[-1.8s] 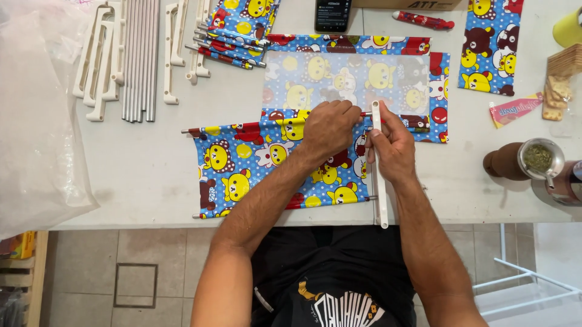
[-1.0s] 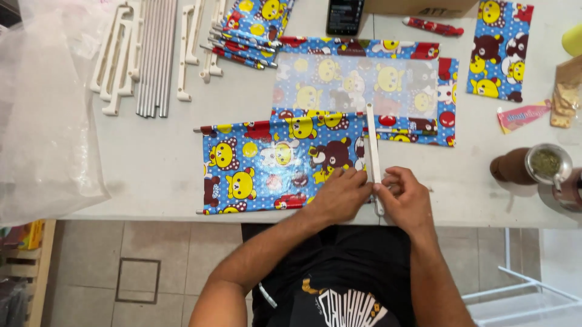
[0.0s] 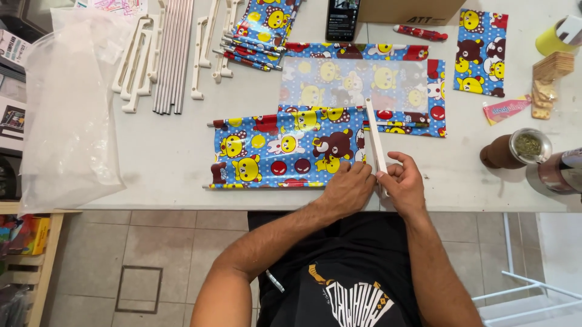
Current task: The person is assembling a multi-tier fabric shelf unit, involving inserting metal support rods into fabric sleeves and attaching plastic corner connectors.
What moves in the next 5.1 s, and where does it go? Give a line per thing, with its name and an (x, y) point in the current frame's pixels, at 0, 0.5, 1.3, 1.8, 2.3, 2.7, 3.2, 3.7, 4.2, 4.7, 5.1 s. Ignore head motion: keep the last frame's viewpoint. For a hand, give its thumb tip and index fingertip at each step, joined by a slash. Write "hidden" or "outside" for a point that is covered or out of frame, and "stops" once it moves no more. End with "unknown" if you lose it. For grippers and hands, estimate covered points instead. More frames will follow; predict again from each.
blue cartoon fabric shelf panel with rods: (289, 148) (289, 150) (290, 152) (289, 150) (293, 160) (278, 105) (352, 135) (350, 135) (382, 116) (332, 146) (332, 146)
white plastic connector bar: (376, 144) (379, 142) (379, 138) (376, 141) (379, 156) (362, 165) (345, 181) (343, 179) (311, 191) (247, 143) (247, 143)
left hand: (371, 182)/(367, 183) (375, 179)/(370, 180) (378, 180)/(375, 183) (372, 184)/(372, 186) (317, 211)/(320, 205) (293, 186)/(291, 183) (301, 179)/(294, 178) (301, 184)/(295, 185) (281, 146)/(280, 135) (270, 93)/(273, 86) (207, 94)/(191, 92)
right hand: (379, 175)/(388, 155) (385, 163)/(392, 156) (378, 164)/(389, 156) (375, 169)/(383, 163) (374, 190)/(384, 161) (384, 186)/(405, 164) (399, 165)/(407, 145) (386, 157)/(387, 154) (379, 177)/(382, 174) (337, 207)/(325, 199) (342, 214)/(332, 206)

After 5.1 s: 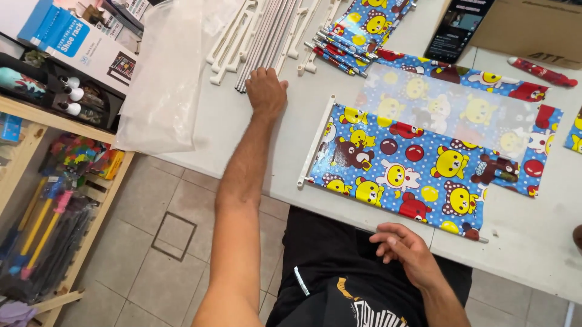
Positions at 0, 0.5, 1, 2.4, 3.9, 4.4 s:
blue cartoon fabric shelf panel with rods: (400, 168) (400, 168) (400, 168) (400, 168) (370, 160) (371, 159)
white plastic connector bar: (288, 42) (295, 64) (374, 179) (475, 253) (493, 203) (492, 202)
left hand: (287, 82)/(272, 76) (265, 91)/(274, 99) (303, 151)/(307, 170) (457, 180)/(457, 166) (467, 147)/(455, 147) (468, 144)/(462, 147)
right hand: (387, 239)/(377, 228) (392, 246)/(383, 231) (431, 225)/(456, 189) (474, 248)/(462, 229) (499, 175)/(509, 147) (496, 175)/(512, 148)

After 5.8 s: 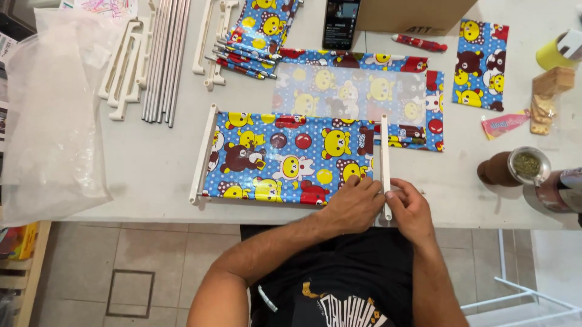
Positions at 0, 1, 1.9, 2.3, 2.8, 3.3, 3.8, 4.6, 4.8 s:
blue cartoon fabric shelf panel with rods: (291, 159) (293, 163) (287, 164) (289, 162) (312, 168) (322, 174) (340, 167) (336, 203) (339, 200)
white plastic connector bar: (203, 154) (193, 170) (200, 184) (203, 182) (215, 182) (208, 177) (221, 161) (209, 231) (210, 242)
white plastic connector bar: (386, 165) (393, 171) (387, 160) (387, 157) (407, 169) (431, 168) (453, 164) (466, 216) (465, 214)
left hand: (377, 207)/(376, 203) (380, 212)/(378, 214) (379, 204)/(378, 205) (383, 206)/(379, 207) (284, 171)/(277, 164) (207, 185)/(222, 181) (234, 172)/(240, 166) (188, 156)/(209, 154) (190, 156)/(207, 159)
right hand: (390, 193)/(390, 180) (387, 193)/(398, 167) (389, 179)/(392, 158) (390, 174)/(394, 155) (407, 183)/(407, 163) (445, 175)/(421, 174) (454, 175)/(438, 170) (530, 166)/(496, 161) (542, 165)/(516, 167)

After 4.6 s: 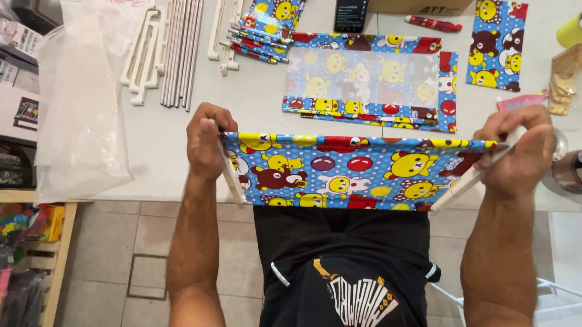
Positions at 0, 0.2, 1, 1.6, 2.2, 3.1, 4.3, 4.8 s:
blue cartoon fabric shelf panel with rods: (346, 171) (349, 166) (356, 147) (348, 146) (333, 123) hidden outside hidden
white plastic connector bar: (229, 173) (232, 177) (237, 137) (240, 134) (224, 120) hidden hidden hidden
white plastic connector bar: (473, 177) (472, 174) (478, 144) (459, 141) (450, 126) hidden outside hidden
left hand: (206, 124)/(225, 126) (208, 123)/(222, 129) (251, 153)/(255, 163) (244, 168)/(255, 172) (203, 151)/(225, 148) (268, 162)/(265, 155) (274, 164)/(269, 160) (275, 163)/(270, 160)
right hand: (540, 129)/(506, 129) (552, 128)/(527, 135) (457, 155)/(448, 146) (453, 166)/(438, 163) (438, 152)/(423, 151) unknown

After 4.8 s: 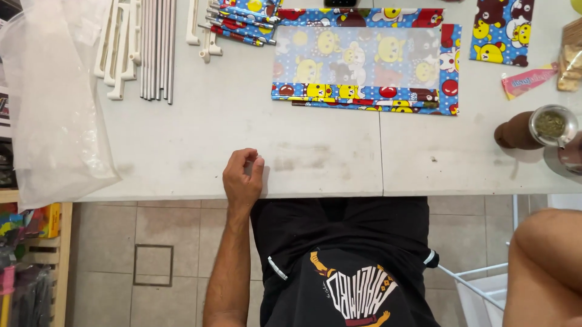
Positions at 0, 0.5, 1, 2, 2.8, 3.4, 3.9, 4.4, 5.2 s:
left hand: (261, 156)/(256, 152) (256, 158)/(255, 155) (270, 156)/(269, 158) (271, 150)/(270, 154) (271, 161)/(268, 165) stops

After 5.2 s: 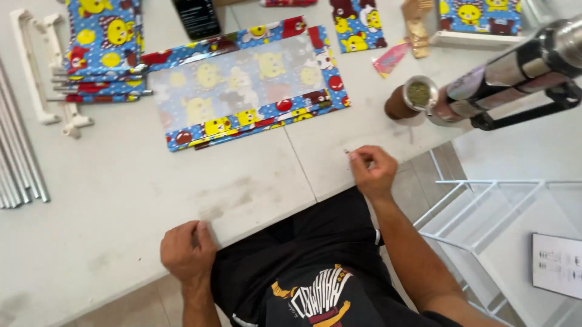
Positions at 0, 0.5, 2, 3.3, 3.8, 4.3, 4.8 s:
brown mate cup with metal straw: (412, 97) (413, 100) (315, 261) (317, 234) (317, 242) (320, 259) (321, 257)
right hand: (354, 152)/(357, 154) (404, 110)/(456, 86) (299, 318)/(348, 223) (299, 287)/(348, 191) (301, 297)/(351, 205) (304, 317)/(355, 232) (304, 314)/(356, 229)

